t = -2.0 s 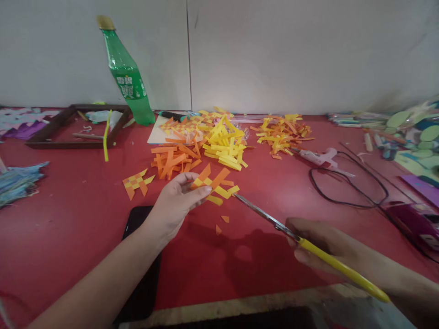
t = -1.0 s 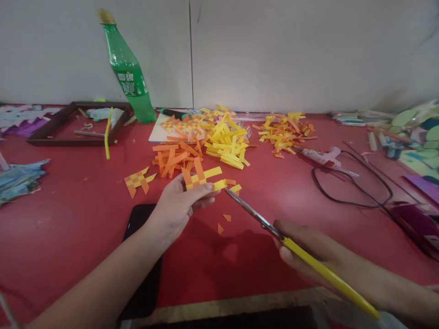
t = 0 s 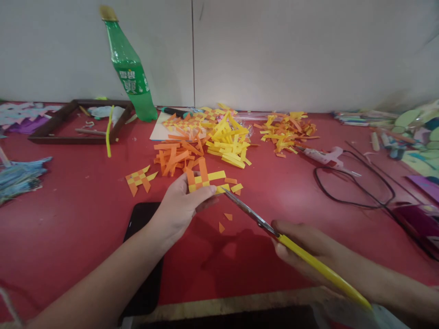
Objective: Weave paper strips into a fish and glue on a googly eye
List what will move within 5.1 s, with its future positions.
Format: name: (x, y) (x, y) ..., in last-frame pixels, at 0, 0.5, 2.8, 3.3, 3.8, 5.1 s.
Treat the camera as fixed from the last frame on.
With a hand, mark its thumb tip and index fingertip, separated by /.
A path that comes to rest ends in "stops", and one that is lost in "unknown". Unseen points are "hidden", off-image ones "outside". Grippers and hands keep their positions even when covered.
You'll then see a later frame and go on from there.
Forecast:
woven orange and yellow paper fish: (201, 181) (204, 183) (204, 178) (213, 178) (220, 186) (224, 193)
scissors with yellow and red handles: (272, 231) (275, 233) hidden hidden (292, 244) (290, 249)
left hand: (215, 185)/(207, 181) (218, 189)/(207, 185) (213, 179)/(206, 184) (222, 189)/(212, 184) (226, 199)/(220, 189) (228, 207)/(224, 198)

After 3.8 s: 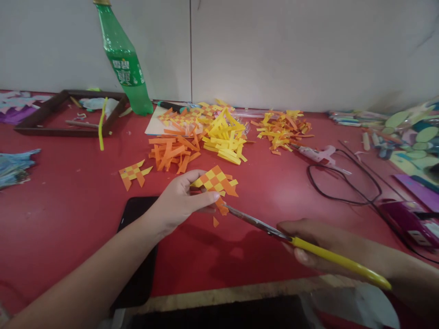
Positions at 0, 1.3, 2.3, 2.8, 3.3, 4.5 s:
woven orange and yellow paper fish: (215, 181) (219, 187) (195, 178) (195, 183) (203, 191) (204, 191)
scissors with yellow and red handles: (284, 238) (282, 243) (290, 224) (281, 220) (280, 228) (275, 226)
left hand: (221, 193)/(216, 184) (223, 201)/(219, 193) (211, 179)/(198, 172) (211, 174)/(194, 176) (217, 186)/(207, 172) (218, 189)/(208, 176)
right hand: (287, 256)/(296, 256) (285, 267)/(296, 260) (291, 240)/(293, 246) (280, 236)/(289, 247) (282, 244)/(293, 257) (270, 245)/(292, 249)

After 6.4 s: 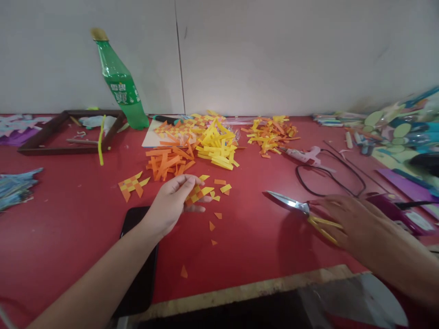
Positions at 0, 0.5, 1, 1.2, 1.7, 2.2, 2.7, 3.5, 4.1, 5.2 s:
woven orange and yellow paper fish: (196, 192) (179, 181) (176, 173) (175, 174) (186, 181) (188, 185) (190, 187) (191, 187) (204, 182) (215, 217)
scissors with yellow and red handles: (293, 210) (308, 207) stops
bunch of orange and yellow paper offcuts: (220, 191) (220, 191) (221, 184) (224, 190) (239, 188) hidden hidden (264, 150) (265, 156) (265, 156)
left hand: (196, 178)/(198, 183) (176, 167)/(176, 175) (178, 164)/(174, 168) (178, 163)/(172, 169) (191, 171)/(185, 174) (189, 174)/(190, 177) (189, 175)/(191, 178) (195, 182)/(192, 176) (205, 182)/(198, 185) (215, 211)/(215, 207)

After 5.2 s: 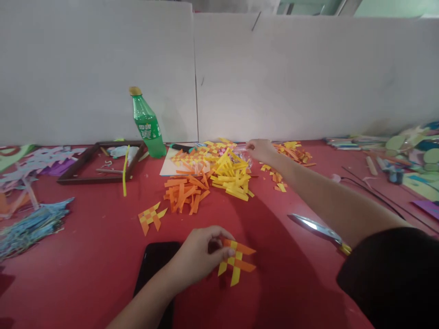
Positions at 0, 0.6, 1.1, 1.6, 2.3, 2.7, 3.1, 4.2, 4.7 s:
woven orange and yellow paper fish: (234, 259) (239, 260) (236, 258) (241, 266) (265, 299) (266, 305) (263, 317) (262, 306) (263, 307)
clear plastic googly eye container: (243, 152) (250, 138) (257, 139) (243, 220) (247, 225) stops
left hand: (234, 251)/(232, 245) (238, 256)/(227, 253) (237, 248)/(225, 247) (240, 256)/(229, 255) (249, 289)/(243, 306) (251, 297)/(241, 321) (253, 302)/(242, 324) (246, 307)/(248, 314) (243, 300)/(243, 314)
right hand: (243, 150)/(244, 148) (256, 135)/(258, 135) (271, 136)/(273, 143) (257, 208)/(259, 211) (261, 271)/(247, 257) (253, 295)/(248, 291) (260, 306)/(250, 302) (260, 285)/(262, 289) (276, 234)/(281, 258)

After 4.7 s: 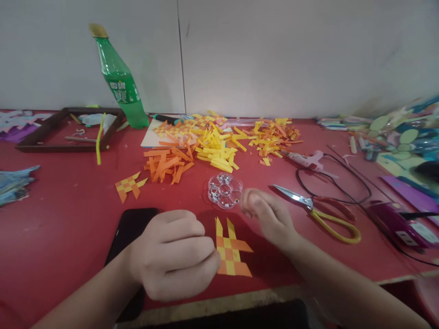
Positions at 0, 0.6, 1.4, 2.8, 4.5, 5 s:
woven orange and yellow paper fish: (229, 254) (231, 235) (219, 232) stops
clear plastic googly eye container: (225, 191) (225, 191) (226, 190) (216, 214) (212, 206) (179, 172)
left hand: (212, 250)/(212, 261) (219, 233)/(223, 238) (208, 201)/(205, 198) (207, 221)/(219, 205) (203, 208)/(212, 195) (176, 180)/(179, 172)
right hand: (252, 196)/(255, 218) (241, 186)/(236, 184) (225, 207)/(230, 171) (210, 190)/(215, 200) (212, 189)/(216, 195) (223, 197)/(223, 204)

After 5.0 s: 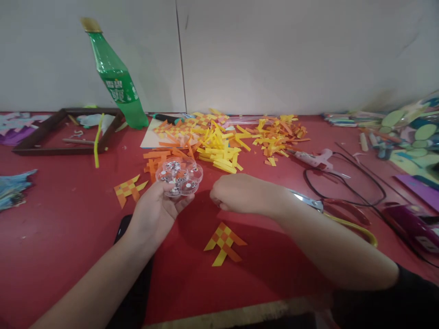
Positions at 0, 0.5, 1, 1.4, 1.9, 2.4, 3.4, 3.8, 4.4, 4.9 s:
woven orange and yellow paper fish: (224, 240) (224, 240) (224, 240) (224, 240) (224, 240) (224, 240) (224, 240) (225, 241) (227, 251) (227, 252)
clear plastic googly eye container: (180, 175) (190, 182) (205, 195) (208, 201) (209, 201) (187, 178) (208, 168) (233, 124) (199, 111) (179, 125)
left hand: (176, 184)/(180, 175) (186, 190)/(187, 181) (201, 207)/(202, 189) (210, 213)/(210, 193) (209, 211)/(210, 192) (186, 192)/(184, 181) (193, 190)/(193, 181) (225, 243)/(223, 216) (212, 251)/(226, 239) (212, 248)/(225, 243)
right hand: (227, 201)/(227, 208) (234, 185)/(236, 194) (216, 187)/(216, 194) (225, 194)/(225, 202) (220, 195)/(224, 203) (239, 194)/(243, 199) (206, 187)/(206, 129) (226, 132)/(240, 108) (193, 121)/(207, 96) (175, 137)/(185, 109)

